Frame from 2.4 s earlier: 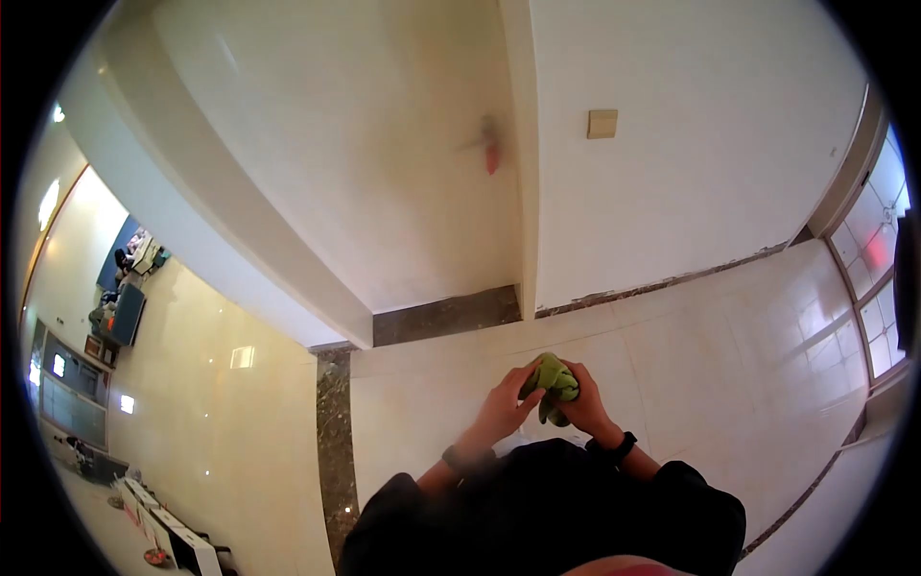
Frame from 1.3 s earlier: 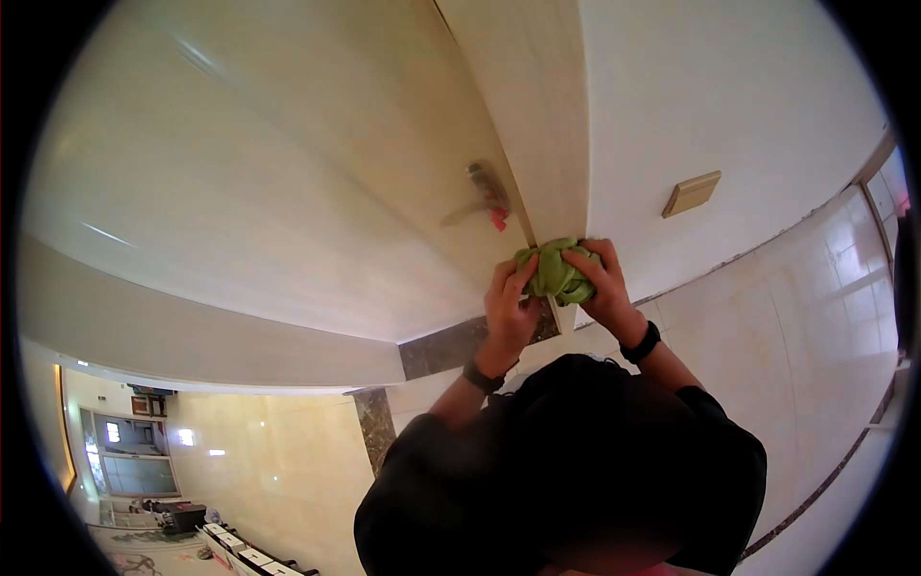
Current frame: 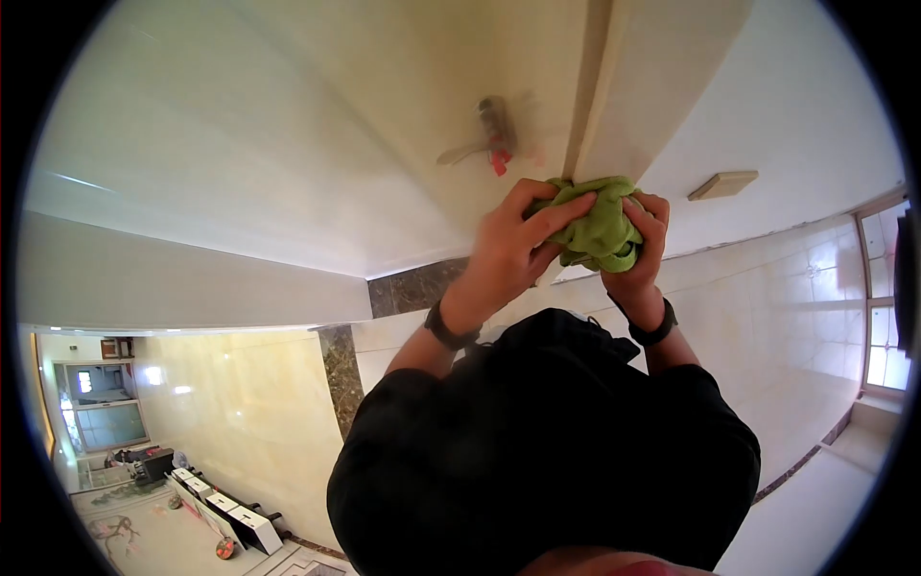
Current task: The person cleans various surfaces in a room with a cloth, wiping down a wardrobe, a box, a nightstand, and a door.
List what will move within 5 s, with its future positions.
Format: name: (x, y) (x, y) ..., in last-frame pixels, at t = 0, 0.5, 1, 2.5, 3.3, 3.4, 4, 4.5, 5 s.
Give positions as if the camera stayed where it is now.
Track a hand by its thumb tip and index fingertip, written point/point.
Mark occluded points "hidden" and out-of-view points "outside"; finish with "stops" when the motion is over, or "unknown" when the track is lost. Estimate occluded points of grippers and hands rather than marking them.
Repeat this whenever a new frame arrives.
green cloth: (596, 223) (573, 251) (518, 205) (552, 153) (507, 108) (522, 131) (491, 184) (272, 170) (282, 135)
left hand: (567, 236)/(591, 197) (547, 258)/(564, 234) (500, 200)/(518, 172) (541, 145)/(551, 112) (499, 101)/(506, 67) (507, 123)/(516, 89) (476, 193)/(487, 160) (265, 190)/(246, 159) (269, 155)/(246, 124)
right hand: (582, 229)/(620, 199) (570, 258)/(589, 236) (509, 238)/(536, 204) (550, 181)/(575, 155) (508, 150)/(521, 97) (518, 165)/(537, 124) (493, 215)/(509, 187) (286, 186)/(277, 154) (298, 148)/(302, 115)

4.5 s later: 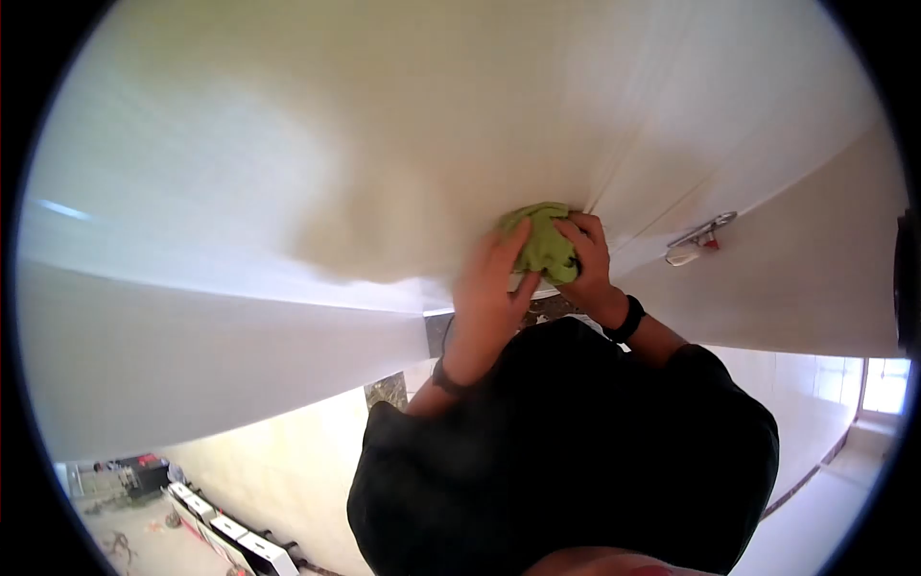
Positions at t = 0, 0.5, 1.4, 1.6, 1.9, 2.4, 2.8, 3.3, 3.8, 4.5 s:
green cloth: (545, 242) (621, 216) (434, 255) (450, 278) (505, 260) (600, 248) (550, 239) (702, 218) (675, 234) (623, 260)
left hand: (533, 270)/(523, 221) (598, 239)/(614, 192) (423, 274)/(402, 241) (439, 290)/(426, 262) (488, 275)/(476, 242) (578, 264)/(587, 228) (532, 257)/(533, 217) (684, 235)/(707, 200) (667, 240)/(679, 205) (614, 268)/(613, 244)
right hand: (537, 260)/(551, 220) (596, 225)/(639, 194) (451, 268)/(432, 236) (475, 282)/(447, 261) (527, 265)/(505, 238) (584, 254)/(607, 228) (546, 248)/(566, 218) (668, 209)/(702, 201) (664, 241)/(688, 214) (618, 270)/(631, 243)

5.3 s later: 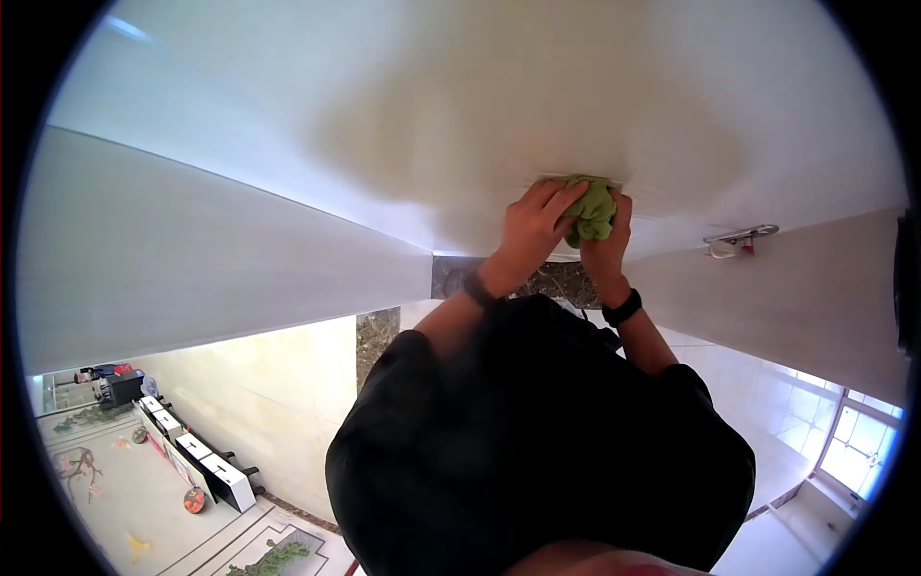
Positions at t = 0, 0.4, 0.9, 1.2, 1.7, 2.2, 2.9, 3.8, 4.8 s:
green cloth: (590, 207) (454, 211) (459, 223) (585, 217) (665, 239) (529, 244) (360, 299) (285, 243) (252, 257)
left hand: (567, 215)/(582, 184) (441, 219)/(436, 188) (448, 223)/(444, 197) (567, 225)/(575, 194) (653, 246)/(660, 228) (521, 258)/(511, 236) (362, 317)/(336, 296) (286, 260)/(263, 240) (258, 276)/(231, 261)
right hand: (581, 212)/(602, 187) (459, 221)/(469, 188) (470, 235)/(474, 200) (579, 229)/(601, 200) (650, 243)/(667, 230) (540, 254)/(537, 226) (373, 313)/(360, 276) (296, 262)/(287, 243) (261, 262)/(246, 245)

